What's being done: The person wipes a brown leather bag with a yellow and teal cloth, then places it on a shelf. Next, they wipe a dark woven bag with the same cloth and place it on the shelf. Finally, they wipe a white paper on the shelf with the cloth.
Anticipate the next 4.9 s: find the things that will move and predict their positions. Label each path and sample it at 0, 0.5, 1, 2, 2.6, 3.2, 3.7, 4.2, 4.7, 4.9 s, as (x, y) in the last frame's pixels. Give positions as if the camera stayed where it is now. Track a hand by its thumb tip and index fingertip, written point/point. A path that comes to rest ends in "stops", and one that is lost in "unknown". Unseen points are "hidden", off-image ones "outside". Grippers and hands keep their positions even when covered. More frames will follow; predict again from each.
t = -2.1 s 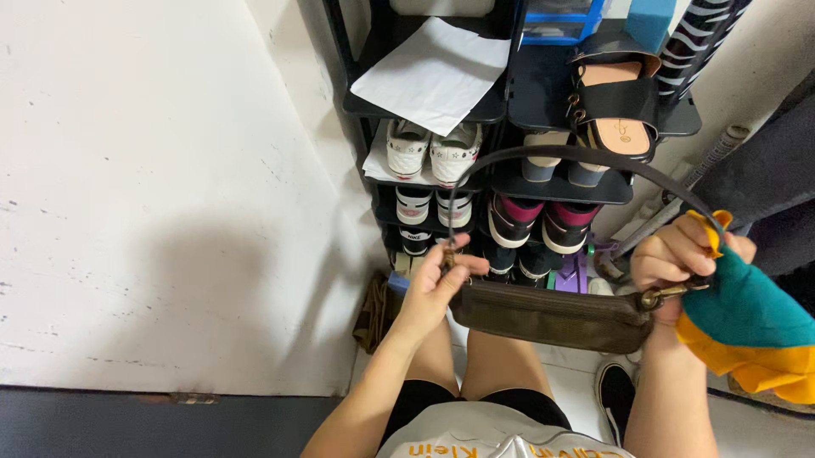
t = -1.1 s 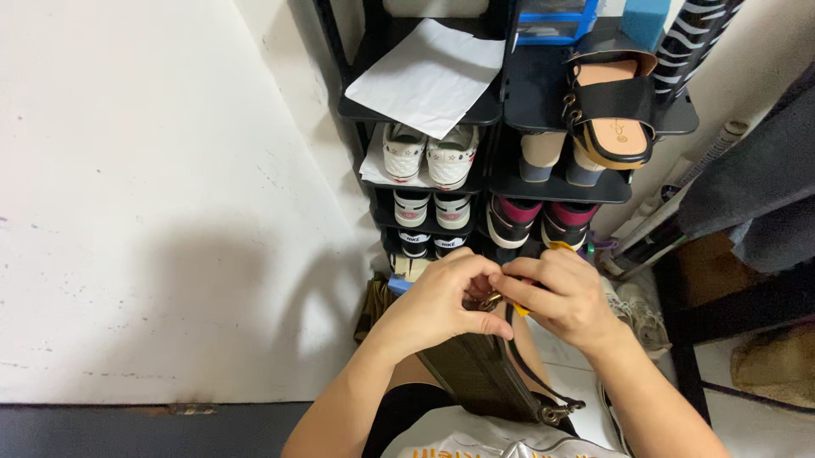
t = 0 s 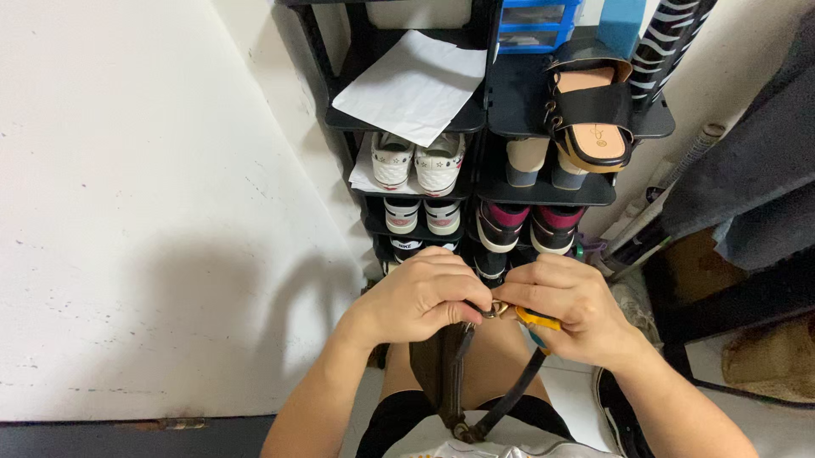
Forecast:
olive-brown woven handbag with dark strap: (441, 369) (423, 373) (455, 370) (439, 364) (462, 354) (433, 353) (484, 263) (471, 367) stops
yellow and teal cloth: (537, 326) (545, 341) (551, 318) (554, 325) (543, 325) (568, 328) (558, 333) (549, 330) (561, 336) (562, 336)
left hand: (481, 321)/(482, 309) (492, 300)/(496, 291) (491, 304)/(496, 291) (493, 314)/(503, 311) (500, 281)/(495, 250) (507, 303)/(507, 271) (505, 300)/(507, 284) (509, 296)/(500, 265) (507, 297)/(501, 268) (512, 299)/(503, 273)
right hand: (515, 316)/(500, 293) (520, 315)/(512, 296) (517, 312)/(515, 285) (517, 312)/(513, 304) (518, 272)/(507, 265) (526, 292)/(511, 283) (527, 310)/(515, 300) (520, 284)/(518, 265) (514, 296)/(512, 265) (517, 299)/(521, 267)

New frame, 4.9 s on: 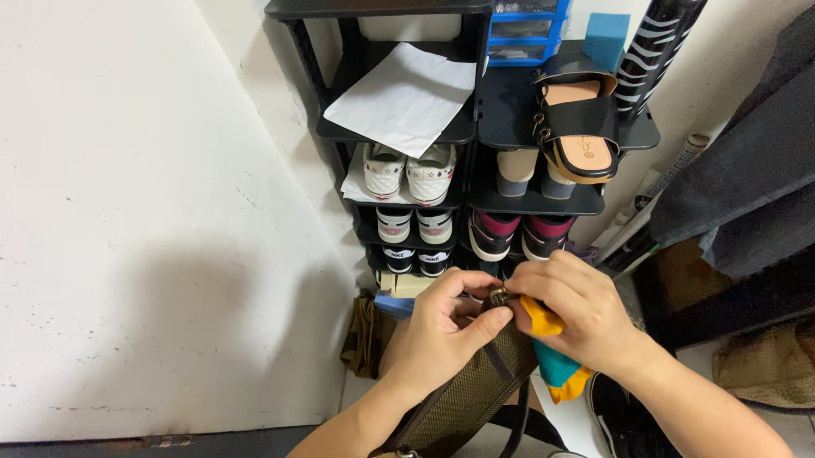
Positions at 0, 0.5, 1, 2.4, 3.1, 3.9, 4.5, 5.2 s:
olive-brown woven handbag with dark strap: (469, 384) (475, 389) (485, 385) (483, 276) (475, 365) (492, 319) (495, 318) (500, 320)
yellow and teal cloth: (555, 350) (569, 361) (574, 324) (594, 285) (566, 334) (515, 344) (514, 345) (530, 357)
left hand: (506, 313)/(497, 287) (516, 328)/(512, 292) (519, 334)/(509, 297) (501, 330)/(498, 316) (494, 306)/(485, 287) (492, 312)/(494, 286) (496, 322)/(499, 295) (496, 315)/(505, 306)
right hand: (511, 312)/(514, 282) (536, 331)/(521, 293) (531, 333)/(519, 310) (529, 327)/(519, 304) (566, 304)/(599, 276) (513, 309)/(519, 293) (516, 308)/(526, 294) (529, 293)/(533, 278)

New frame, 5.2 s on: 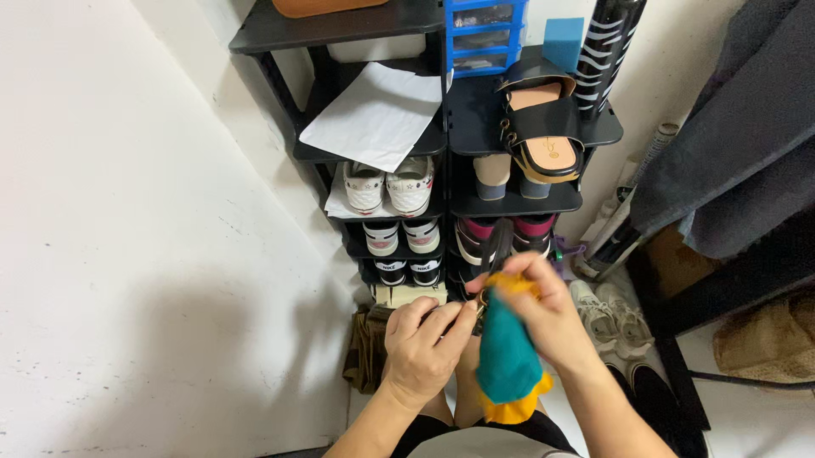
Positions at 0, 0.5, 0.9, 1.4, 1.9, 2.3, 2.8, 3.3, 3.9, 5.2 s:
olive-brown woven handbag with dark strap: (474, 318) (487, 382) (483, 349) (448, 310) (458, 312) (475, 286) (462, 264) (452, 285) (454, 278) (458, 304)
yellow and teal cloth: (509, 352) (547, 333) (589, 321) (470, 326) (483, 318) (550, 298) (481, 341) (495, 306) (512, 328) (570, 317)
left hand: (470, 314)/(476, 304) (435, 286)/(434, 267) (420, 275)/(421, 256) (413, 295)/(386, 270) (414, 295)/(389, 269) (389, 288)/(385, 265) (422, 296)/(414, 255) (402, 319)/(413, 265) (371, 304)/(399, 261) (354, 313)/(392, 278)
right hand: (503, 290)/(505, 275) (534, 272)/(533, 259) (583, 256)/(578, 239) (488, 292)/(476, 272) (498, 278)/(487, 273) (556, 240)/(554, 237) (485, 291)/(475, 276) (495, 256)/(491, 240) (509, 285)/(508, 264) (564, 280)/(561, 241)

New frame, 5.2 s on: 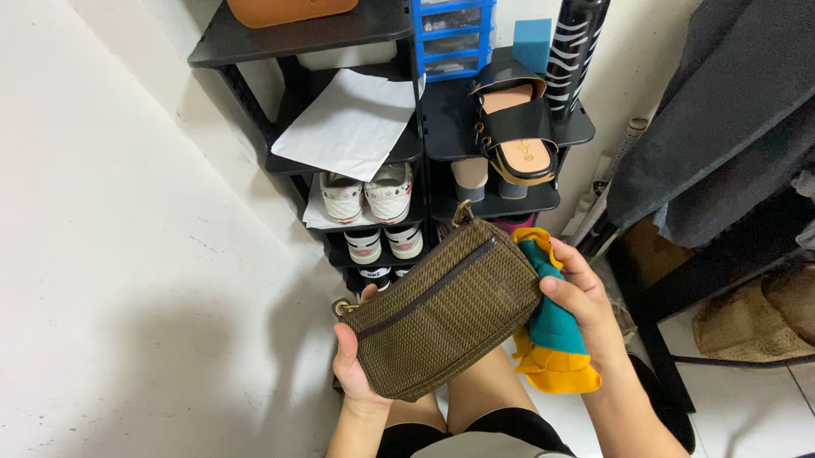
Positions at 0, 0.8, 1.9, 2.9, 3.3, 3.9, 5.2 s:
olive-brown woven handbag with dark strap: (443, 312) (470, 306) (478, 370) (485, 367) (482, 370) (471, 373) (462, 380)
yellow and teal cloth: (554, 318) (536, 333) (480, 325) (527, 358) (533, 361) (521, 349) (501, 362)
left hand: (338, 327)/(375, 288) (434, 285)/(421, 258) (448, 314)/(460, 258) (438, 326)/(457, 255) (460, 324)/(451, 264) (442, 292)/(408, 248) (453, 292)/(432, 257)
right hand: (547, 282)/(541, 243) (533, 304)/(551, 268) (473, 321)/(460, 296) (505, 309)/(488, 286) (509, 311)/(484, 280) (518, 301)/(515, 276) (481, 338)/(480, 318)

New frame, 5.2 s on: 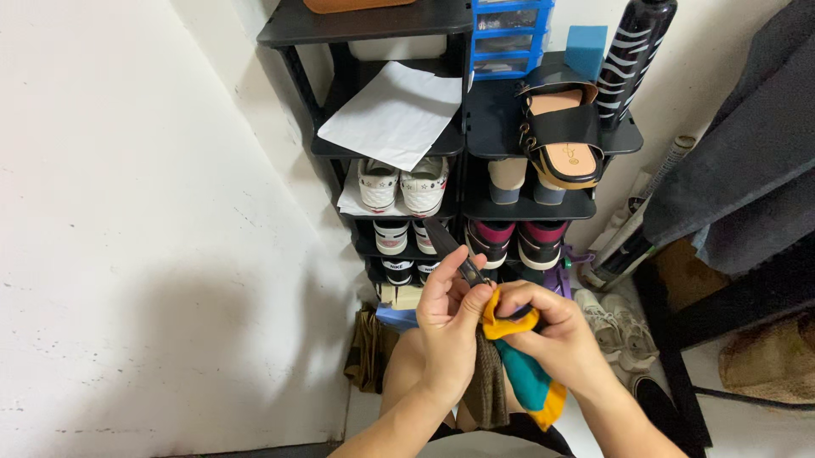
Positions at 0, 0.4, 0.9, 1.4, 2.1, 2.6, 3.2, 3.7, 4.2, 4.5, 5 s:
olive-brown woven handbag with dark strap: (486, 375) (494, 379) (500, 387) (502, 379) (497, 373) (502, 373) (484, 357) (480, 372) (466, 366) (457, 353) (453, 354)
yellow and teal cloth: (526, 363) (520, 362) (533, 357) (548, 348) (533, 352) (546, 345) (543, 308) (533, 362) (524, 365) (528, 361) (515, 353)
left hand: (485, 288)/(466, 252) (466, 292)/(469, 251) (491, 321)/(472, 249) (500, 319)/(475, 249) (494, 318)/(489, 256) (496, 321)/(482, 258) (494, 309)/(491, 254) (483, 313)/(491, 264) (483, 320)/(501, 277) (484, 313)/(495, 266) (478, 293)/(482, 241)
right hand: (507, 337)/(508, 317) (502, 315)/(509, 302) (517, 303)/(512, 287) (537, 301)/(545, 284) (516, 306)/(528, 292) (534, 301)/(545, 282) (537, 261)/(541, 242) (496, 301)/(485, 288) (494, 289)/(487, 285) (494, 300)/(487, 284) (488, 282)/(478, 277)

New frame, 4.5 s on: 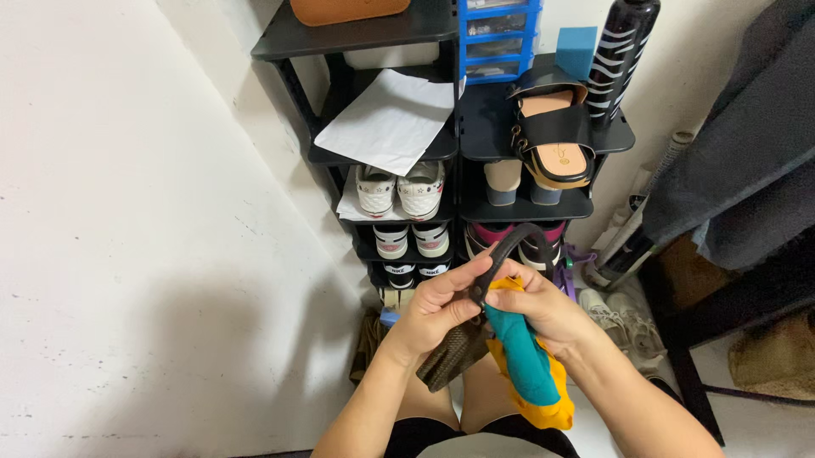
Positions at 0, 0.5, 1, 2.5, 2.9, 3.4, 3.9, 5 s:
olive-brown woven handbag with dark strap: (456, 350) (453, 350) (462, 343) (465, 293) (489, 268) (442, 292) (430, 293) (480, 260)
yellow and teal cloth: (527, 356) (515, 348) (511, 354) (520, 279) (439, 307) (515, 278) (512, 282) (465, 318)
left hand: (481, 310)/(491, 263) (475, 289)/(477, 239) (451, 267)/(438, 220) (420, 306)/(402, 262) (409, 296)/(393, 259) (373, 308)/(367, 263) (360, 315)/(353, 268) (407, 294)/(435, 287)
right hand: (493, 297)/(485, 281) (486, 279)/(476, 275) (483, 301)/(475, 295) (533, 259)/(520, 228) (449, 348)/(432, 313) (521, 267)/(518, 241) (516, 258)/(515, 235) (478, 337)/(465, 322)

